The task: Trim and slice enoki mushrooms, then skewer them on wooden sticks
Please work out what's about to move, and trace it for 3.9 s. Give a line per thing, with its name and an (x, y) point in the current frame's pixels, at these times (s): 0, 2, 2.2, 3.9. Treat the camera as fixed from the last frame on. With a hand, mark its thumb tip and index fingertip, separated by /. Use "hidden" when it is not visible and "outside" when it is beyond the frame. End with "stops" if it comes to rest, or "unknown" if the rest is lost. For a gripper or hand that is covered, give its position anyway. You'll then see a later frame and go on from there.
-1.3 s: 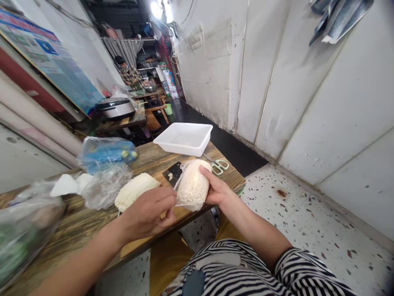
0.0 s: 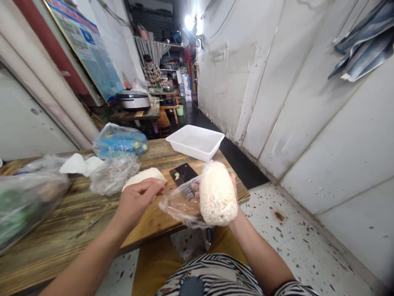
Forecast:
large enoki mushroom bunch: (217, 194) hidden (148, 215) hidden
right hand: (231, 169)/(198, 178) (178, 188)/(181, 193) (184, 178)/(189, 183) unknown

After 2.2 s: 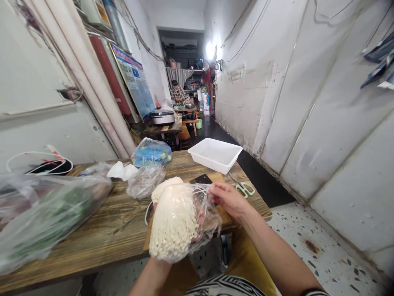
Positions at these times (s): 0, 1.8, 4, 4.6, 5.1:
large enoki mushroom bunch: (174, 220) hidden (181, 201) (190, 197) (190, 197)
clear plastic wrapper: (203, 218) hidden (130, 249) (178, 221) (298, 212)

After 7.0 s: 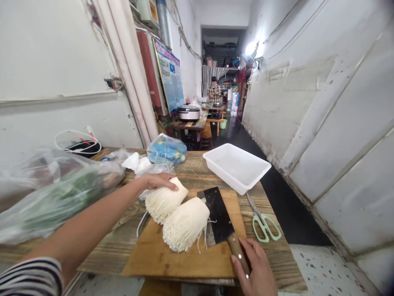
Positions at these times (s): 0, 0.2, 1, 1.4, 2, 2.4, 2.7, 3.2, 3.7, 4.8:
large enoki mushroom bunch: (186, 224) (186, 224) (186, 224) (188, 223) (177, 223) (150, 210) (197, 221) (194, 220) stops
smaller enoki mushroom bunch: (165, 200) (172, 185) (186, 175) stops
cleaver with wooden handle: (222, 224) (221, 225) (221, 224) (220, 219) (248, 221) (239, 230) (235, 219) (228, 222) (230, 222) (233, 227)
left hand: (178, 190)/(180, 188) (182, 174)/(182, 176) (199, 176)/(196, 163) (206, 227)/(197, 195) (188, 211)/(183, 201) (155, 219)/(152, 190) (205, 232)/(201, 209) stops
right hand: (237, 257)/(238, 240) (236, 258)/(237, 240) (233, 254)/(234, 234) (232, 244)/(234, 229) (256, 262)/(256, 233) (245, 264)/(248, 243) (248, 261)/(248, 240) (240, 255)/(239, 248) (240, 252)/(238, 242) (244, 249)/(247, 250)

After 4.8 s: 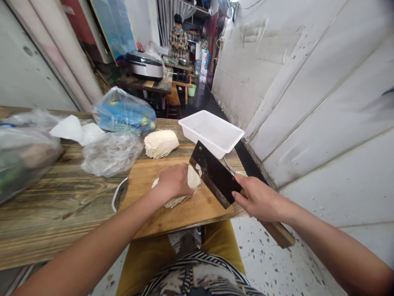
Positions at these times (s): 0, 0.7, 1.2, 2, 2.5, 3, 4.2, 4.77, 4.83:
large enoki mushroom bunch: (180, 183) (180, 185) (179, 184) (175, 186) (175, 186) (175, 185) (128, 177) stops
cleaver with wooden handle: (222, 181) (213, 175) (212, 177) (211, 180) (208, 176) (206, 178) (231, 202) (210, 197) (214, 195)
enoki root trimmings: hidden hidden hidden hidden hidden hidden (198, 176) (203, 171) (206, 169)
left hand: (193, 189)/(185, 174) (193, 189)/(185, 174) (193, 189)/(185, 173) (193, 189)/(186, 172) (193, 189)/(186, 172) (193, 189)/(187, 173) (190, 162)/(183, 157) (205, 172)/(198, 163) (207, 171)/(201, 162)
right hand: (235, 193)/(237, 193) (228, 188)/(225, 183) (223, 188)/(219, 183) (218, 192)/(213, 183) (215, 192)/(210, 184) (215, 194)/(210, 184) (234, 214)/(236, 212) (207, 210)/(209, 205) (211, 212)/(212, 207)

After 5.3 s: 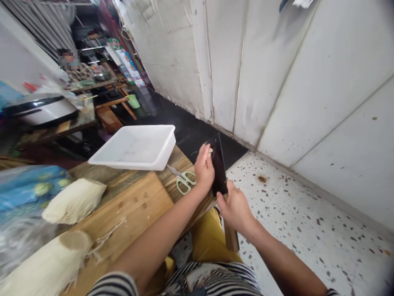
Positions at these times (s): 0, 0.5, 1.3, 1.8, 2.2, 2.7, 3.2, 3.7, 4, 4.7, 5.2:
large enoki mushroom bunch: (46, 266) (46, 266) (75, 253) outside (36, 266) (114, 220) (106, 224) (104, 225) (104, 225) (102, 227) (102, 227)
cleaver with wooden handle: (220, 179) (231, 160) (158, 228) (159, 224) (159, 225) (161, 223) (148, 221) (146, 215) stops
enoki root trimmings: (210, 152) (213, 180) hidden hidden hidden hidden hidden hidden hidden hidden hidden
right hand: (218, 193)/(220, 192) (234, 169)/(233, 168) (159, 237)/(173, 230) (162, 233)/(173, 226) (162, 234)/(172, 226) (166, 232)/(172, 226) (152, 227)/(161, 227) (152, 222)/(158, 222) stops

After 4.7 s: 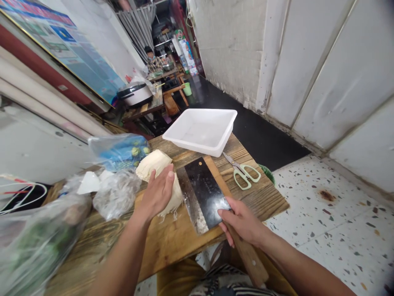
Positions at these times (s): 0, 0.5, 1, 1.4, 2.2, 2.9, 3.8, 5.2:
large enoki mushroom bunch: (170, 196) (172, 196) (172, 198) (172, 197) (156, 198) (151, 206) (112, 230) (164, 199)
cleaver with wooden handle: (209, 203) (209, 202) (209, 205) (206, 203) (200, 208) (187, 219) (93, 252) (206, 204)
thin enoki slice: hidden hidden hidden hidden hidden (158, 198) (61, 248) (83, 267)
left hand: (172, 174)/(173, 166) (172, 178)/(174, 166) (173, 179)/(173, 167) (174, 179)/(173, 167) (175, 181)/(172, 165) (176, 177)/(171, 165) (97, 194)/(93, 177) (168, 178)/(167, 166)
right hand: (216, 211)/(221, 215) (217, 213)/(221, 215) (216, 214)/(222, 214) (214, 213)/(219, 212) (204, 215)/(208, 214) (183, 224)/(197, 220) (87, 272)/(112, 256) (211, 212)/(219, 212)

